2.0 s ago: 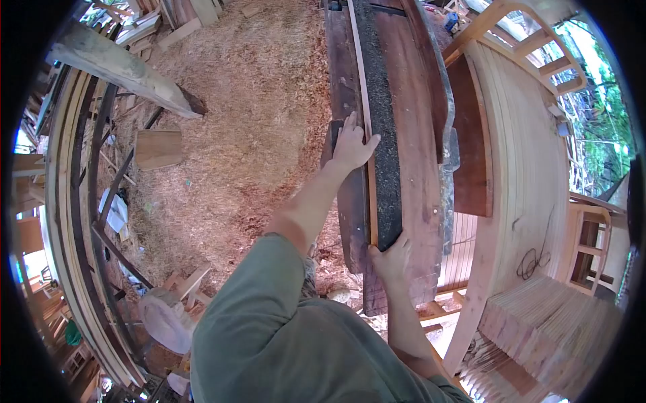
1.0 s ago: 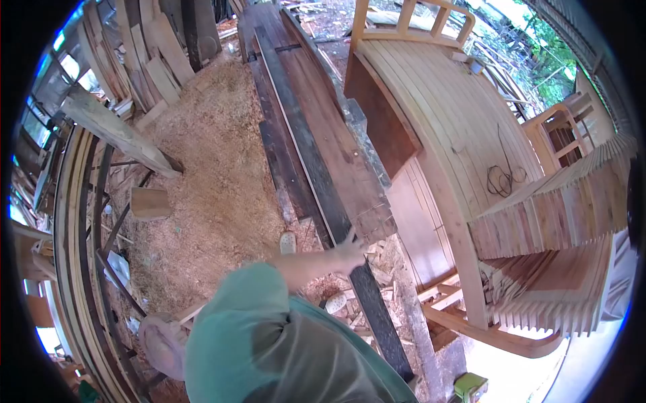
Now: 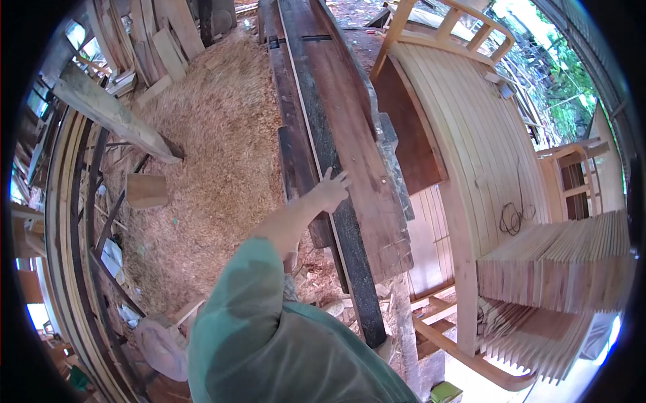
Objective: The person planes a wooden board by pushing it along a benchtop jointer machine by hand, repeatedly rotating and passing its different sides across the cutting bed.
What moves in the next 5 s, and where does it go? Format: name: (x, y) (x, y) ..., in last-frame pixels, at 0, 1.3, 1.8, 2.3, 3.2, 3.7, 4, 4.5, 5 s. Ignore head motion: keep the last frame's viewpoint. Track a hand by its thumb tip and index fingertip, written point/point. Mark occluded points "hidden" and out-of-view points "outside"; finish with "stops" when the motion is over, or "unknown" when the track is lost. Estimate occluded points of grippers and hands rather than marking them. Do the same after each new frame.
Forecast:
long dark wooden board with pale edge: (324, 151) (303, 65) (344, 149) (371, 212) (349, 151) (336, 109) (340, 113) (322, 72) (302, 36)
left hand: (329, 206)/(340, 198) (288, 127)/(285, 135) (327, 148)/(315, 147) (393, 244)/(373, 231) (364, 183)/(344, 173) (284, 124)/(276, 131) (286, 128)/(280, 136) stops
right hand: (368, 346)/(387, 336) (325, 139)/(346, 128) (384, 329)/(407, 314) (388, 401)/(410, 395) (368, 306)/(394, 291) (348, 238)/(376, 223) (350, 249)/(378, 235) (335, 175)/(358, 162) (310, 86)/(329, 79)

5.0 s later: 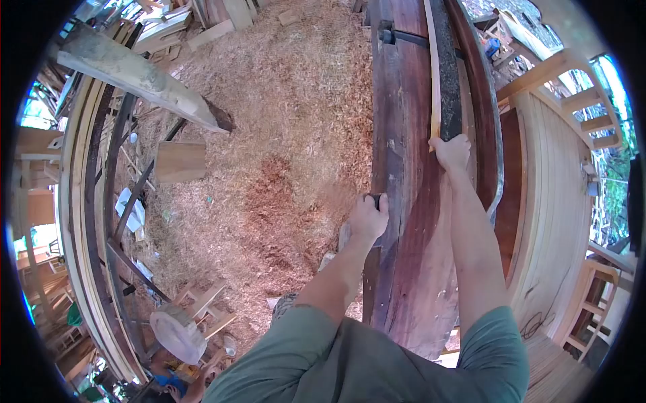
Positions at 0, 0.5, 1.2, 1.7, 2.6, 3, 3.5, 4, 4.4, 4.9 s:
long dark wooden board with pale edge: (444, 55) (455, 132) (446, 292) outside hidden hidden outside (403, 392) (422, 294) (422, 234)
left hand: (383, 197)/(371, 202) (386, 194)/(372, 199) (279, 344)/(275, 341) (337, 364)/(327, 353) (285, 358)/(278, 349) (289, 363)/(278, 352) (309, 360)/(298, 349) (350, 395)/(342, 379) (409, 377)/(406, 366) (412, 337)/(406, 329)
right hand: (433, 141)/(459, 140) (427, 256)/(452, 250) outside/(405, 402) outside unknown

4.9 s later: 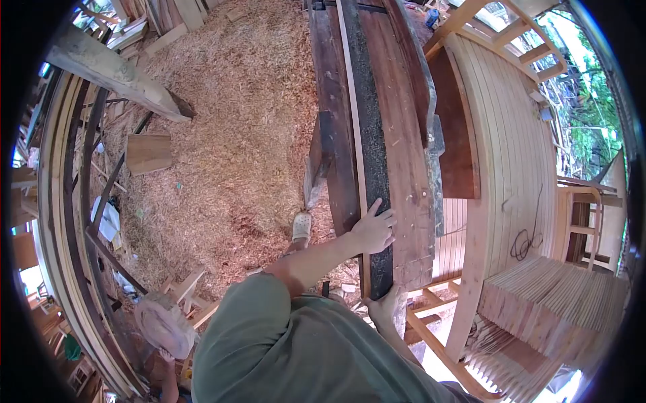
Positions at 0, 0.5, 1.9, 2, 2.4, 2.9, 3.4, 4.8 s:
long dark wooden board with pale edge: (369, 136) (364, 101) (366, 148) (364, 130) (363, 96) (361, 73) (360, 62) (353, 38)
left hand: (391, 240)/(382, 235) (388, 167)/(381, 162) (392, 194)/(380, 184) (391, 174)/(378, 165) (385, 119)/(375, 114) (379, 77)/(369, 71) (369, 42)/(361, 41) (328, 66)/(324, 83)
right hand: (365, 299)/(392, 281) (363, 234)/(397, 211) (368, 345)/(390, 331) (367, 334)/(390, 320) (372, 293)/(394, 277) (367, 246)/(400, 219) (362, 195)/(383, 172) (354, 120)/(370, 100)

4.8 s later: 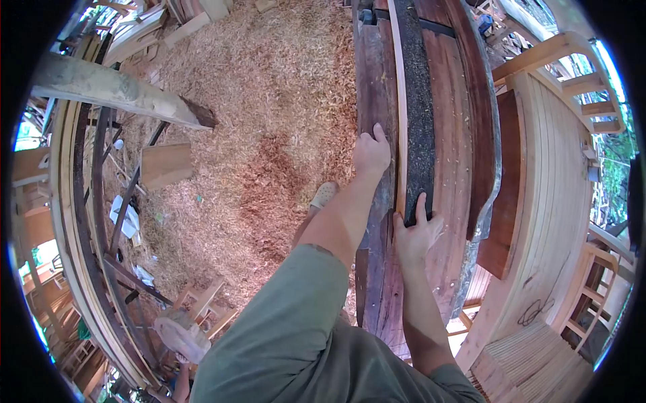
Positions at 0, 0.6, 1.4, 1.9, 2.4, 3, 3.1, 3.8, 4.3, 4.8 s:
long dark wooden board with pale edge: (416, 91) (421, 71) (416, 33) (406, 4) (406, 48) (415, 270) (384, 290) (407, 238) (408, 209) (414, 196)
left hand: (377, 125)/(368, 141) (378, 125)/(368, 142) (376, 125)/(365, 139) (376, 126)/(366, 141) (378, 130)/(370, 140) (253, 313)/(252, 312) (268, 314)/(268, 312) (408, 331)/(398, 315) (417, 277)/(404, 258) (436, 227)/(420, 202)
right hand: (398, 216)/(423, 193) (404, 178)/(429, 155) (412, 112)/(431, 92) (407, 60)/(427, 42) (423, 161)/(419, 152) (380, 381)/(366, 361) (349, 388)/(349, 361) (368, 384)/(390, 377) (373, 361)/(404, 349) (380, 343)/(406, 329)

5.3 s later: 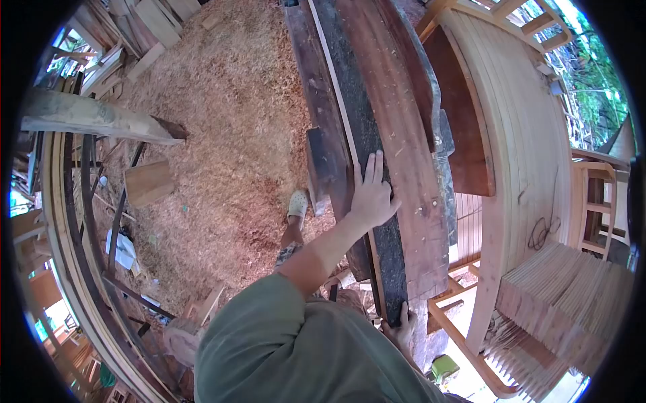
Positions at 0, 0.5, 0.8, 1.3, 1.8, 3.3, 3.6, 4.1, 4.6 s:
long dark wooden board with pale edge: (364, 141) (345, 81) (337, 57) (332, 36) (322, 15) outside outside outside outside
left hand: (396, 199)/(381, 188) (367, 90)/(353, 79) (355, 53)/(342, 45) (301, 43)/(304, 62) (302, 47)/(304, 65) (320, 74)/(323, 81) (295, 56)/(296, 60) (318, 57)/(314, 61) (212, 160)/(206, 162)
right hand: (384, 322)/(404, 302) (364, 241)/(386, 208) (354, 190)/(374, 155) (345, 138)/(362, 104) (327, 75)/(348, 56) (319, 15)/(331, 2) (323, 16)/(333, 5) (323, 17)/(333, 3) (320, 17)/(342, 11)

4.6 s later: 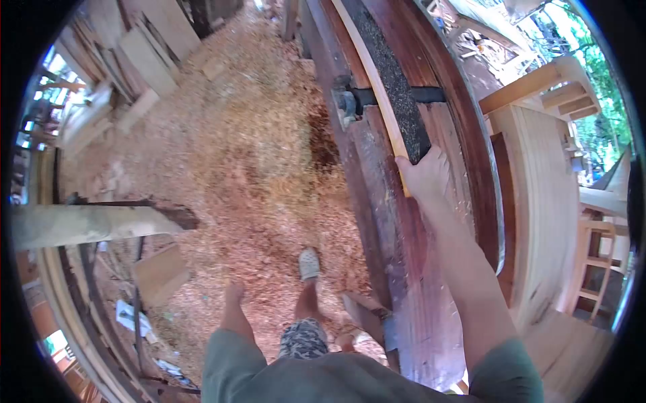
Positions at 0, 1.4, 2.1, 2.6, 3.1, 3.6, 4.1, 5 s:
long dark wooden board with pale edge: (386, 71) hidden hidden hidden outside (453, 363) (450, 355) (443, 290)
left hand: (243, 280)/(235, 277) (299, 400)/(289, 396) (298, 390)/(294, 384) (310, 379)/(307, 373) (334, 395)/(334, 394) (398, 402)/(390, 396) (455, 384)/(448, 379) (459, 310)/(449, 299)
right hand: (402, 159)/(431, 151) outside unknown

